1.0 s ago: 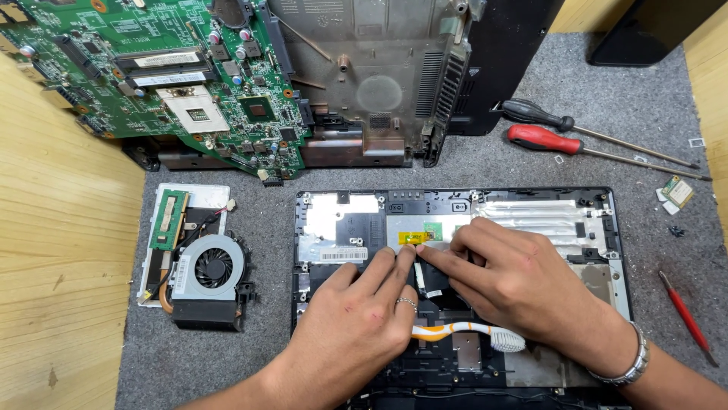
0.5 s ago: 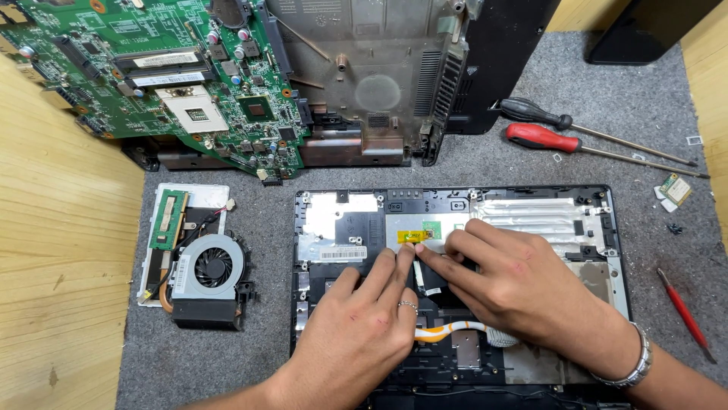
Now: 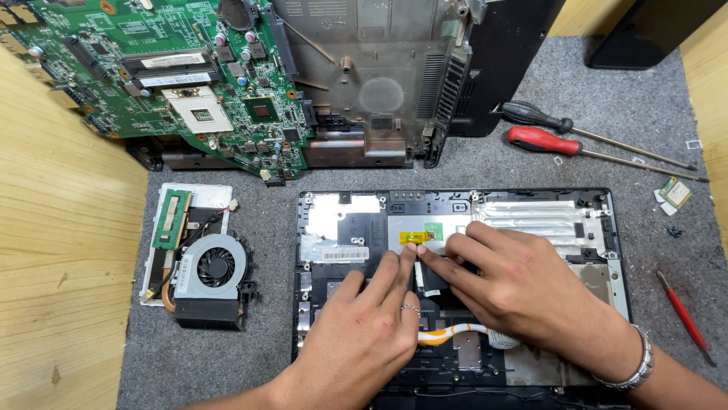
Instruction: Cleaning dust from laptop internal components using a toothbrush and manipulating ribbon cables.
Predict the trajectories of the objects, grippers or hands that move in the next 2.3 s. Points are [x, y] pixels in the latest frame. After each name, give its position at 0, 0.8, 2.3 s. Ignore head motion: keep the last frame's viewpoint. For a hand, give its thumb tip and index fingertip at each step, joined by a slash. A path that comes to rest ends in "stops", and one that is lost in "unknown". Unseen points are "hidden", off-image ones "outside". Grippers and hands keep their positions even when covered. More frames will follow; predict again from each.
white and orange toothbrush: [458, 329] [470, 344] [474, 345]
left hand: [409, 311]/[401, 294] [414, 301]/[403, 305] [416, 298]/[404, 306]

